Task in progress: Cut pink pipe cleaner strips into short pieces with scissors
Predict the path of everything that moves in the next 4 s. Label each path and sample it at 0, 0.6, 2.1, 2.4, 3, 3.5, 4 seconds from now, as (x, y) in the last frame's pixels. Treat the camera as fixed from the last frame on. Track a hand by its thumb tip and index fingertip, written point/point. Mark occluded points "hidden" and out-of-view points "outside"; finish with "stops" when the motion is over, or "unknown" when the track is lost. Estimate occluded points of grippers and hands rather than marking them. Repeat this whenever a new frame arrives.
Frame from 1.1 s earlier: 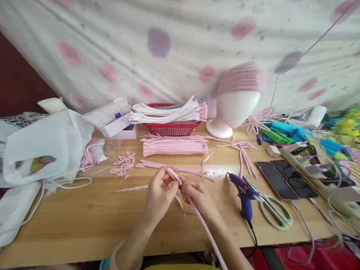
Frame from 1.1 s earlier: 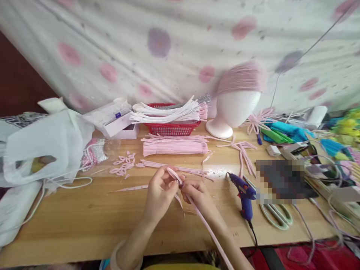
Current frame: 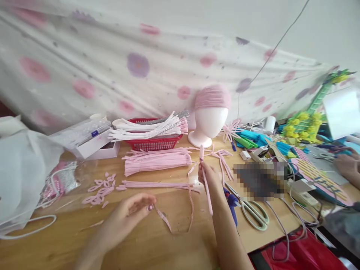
pink pipe cleaner: (206, 182) (210, 158) (205, 161) stops
pink pipe cleaner: hidden hidden (214, 139) (202, 158) (180, 193) (184, 189) (191, 184)
pink measuring tape: (180, 232) (182, 232) (167, 230) (166, 231) (161, 200) (167, 200) (179, 193)
left hand: (150, 206)/(155, 200) (152, 215)/(157, 211) (101, 213)/(99, 215) (108, 207)/(107, 203) (95, 196)/(89, 192) (127, 209)/(128, 203) (155, 216)/(161, 227)
right hand: (200, 158)/(200, 169) (206, 139)/(206, 142) (198, 150)/(188, 152) unknown

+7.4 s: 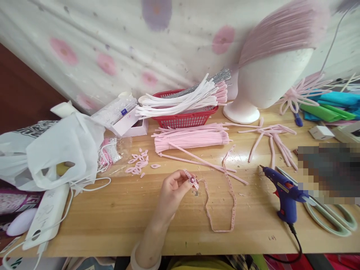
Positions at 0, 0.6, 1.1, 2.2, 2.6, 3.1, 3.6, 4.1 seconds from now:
pink pipe cleaner: hidden (262, 185) (237, 210) (237, 213) (237, 214) (228, 215) (223, 218) (233, 232)
pink measuring tape: (216, 230) (218, 233) (221, 235) (228, 234) (229, 236) (228, 238) (227, 244) outside
left hand: (196, 179)/(195, 181) (193, 176)/(184, 160) (201, 180)/(194, 167) (210, 186)/(203, 186) (209, 187)/(203, 188) (191, 178)/(183, 181) (187, 178)/(179, 182) (202, 184)/(187, 186)

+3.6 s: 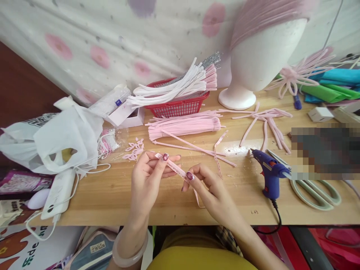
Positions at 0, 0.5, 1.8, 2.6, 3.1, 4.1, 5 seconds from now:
pink pipe cleaner: (200, 187) (203, 195) (199, 224) (212, 216) (222, 207) (220, 203) (219, 203)
pink measuring tape: (200, 207) (201, 231) (188, 257) (200, 233) (201, 215) (202, 219) (202, 216)
left hand: (168, 154)/(163, 160) (171, 152)/(162, 157) (171, 160)/(160, 163) (194, 155)/(181, 155) (207, 153)/(196, 151) (192, 146)/(180, 146) (187, 147)/(178, 148)
right hand: (189, 175)/(188, 183) (186, 189)/(185, 180) (182, 188)/(170, 184) (193, 179)/(185, 176) (207, 172)/(206, 169) (200, 173)/(194, 169) (193, 175)/(189, 169)

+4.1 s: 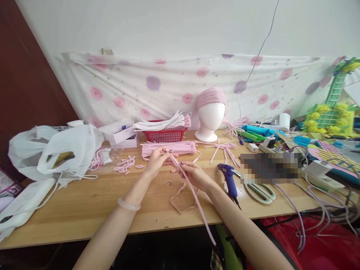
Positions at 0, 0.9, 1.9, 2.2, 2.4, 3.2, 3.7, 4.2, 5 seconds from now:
right hand: (179, 165)/(175, 168) (175, 171)/(172, 171) (175, 172)/(182, 167) (178, 166)/(177, 170) (177, 167)/(173, 171) (177, 169)/(171, 166) (178, 167)/(177, 168) stops

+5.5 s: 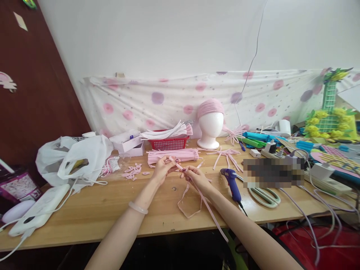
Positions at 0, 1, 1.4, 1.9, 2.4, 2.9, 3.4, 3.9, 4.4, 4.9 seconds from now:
pink pipe cleaner: (202, 197) (204, 200) (205, 200) (183, 182) (179, 185) (174, 174) (177, 179) (175, 174) (173, 175) (176, 182)
pink measuring tape: (188, 218) (187, 215) (188, 221) (185, 229) stops
left hand: (179, 161)/(174, 160) (185, 169)/(179, 159) (173, 165)/(171, 160) (169, 179)/(176, 175) (169, 181)/(173, 182) (176, 168)/(175, 173) (176, 171)/(177, 169) (169, 167)/(168, 166) (164, 163)/(164, 166) (169, 177)/(172, 181)
right hand: (182, 170)/(183, 174) (182, 168)/(181, 170) (187, 170)/(185, 173) (186, 182)/(179, 181) (183, 184)/(177, 183) (179, 170)/(174, 169) (178, 176)/(172, 174) (174, 174)/(173, 181) (174, 176)/(173, 182) (172, 181)/(172, 186)

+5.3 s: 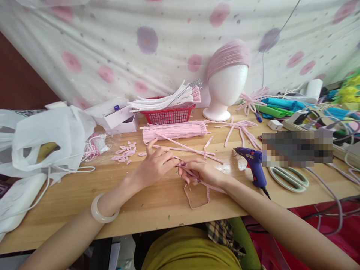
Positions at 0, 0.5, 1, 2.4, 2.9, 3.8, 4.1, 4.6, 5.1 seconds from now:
pink pipe cleaner: (196, 178) (201, 182) (181, 179) (187, 173) (188, 174) (181, 166) (181, 165) (183, 169) (184, 166)
left hand: (174, 163)/(179, 165) (174, 168)/(182, 172) (174, 177)/(174, 185) (180, 172)/(182, 173) (180, 173)/(180, 183) (176, 166)/(181, 167) (175, 162)/(178, 165) (172, 167)/(179, 169) (181, 166)/(176, 171)
right hand: (182, 167)/(182, 175) (185, 168)/(185, 174) (182, 185)/(185, 189) (189, 174)/(192, 181) (189, 176)/(192, 183) (188, 170)/(187, 176) (186, 171)/(185, 176) (183, 172)/(183, 182) (190, 166)/(198, 178)

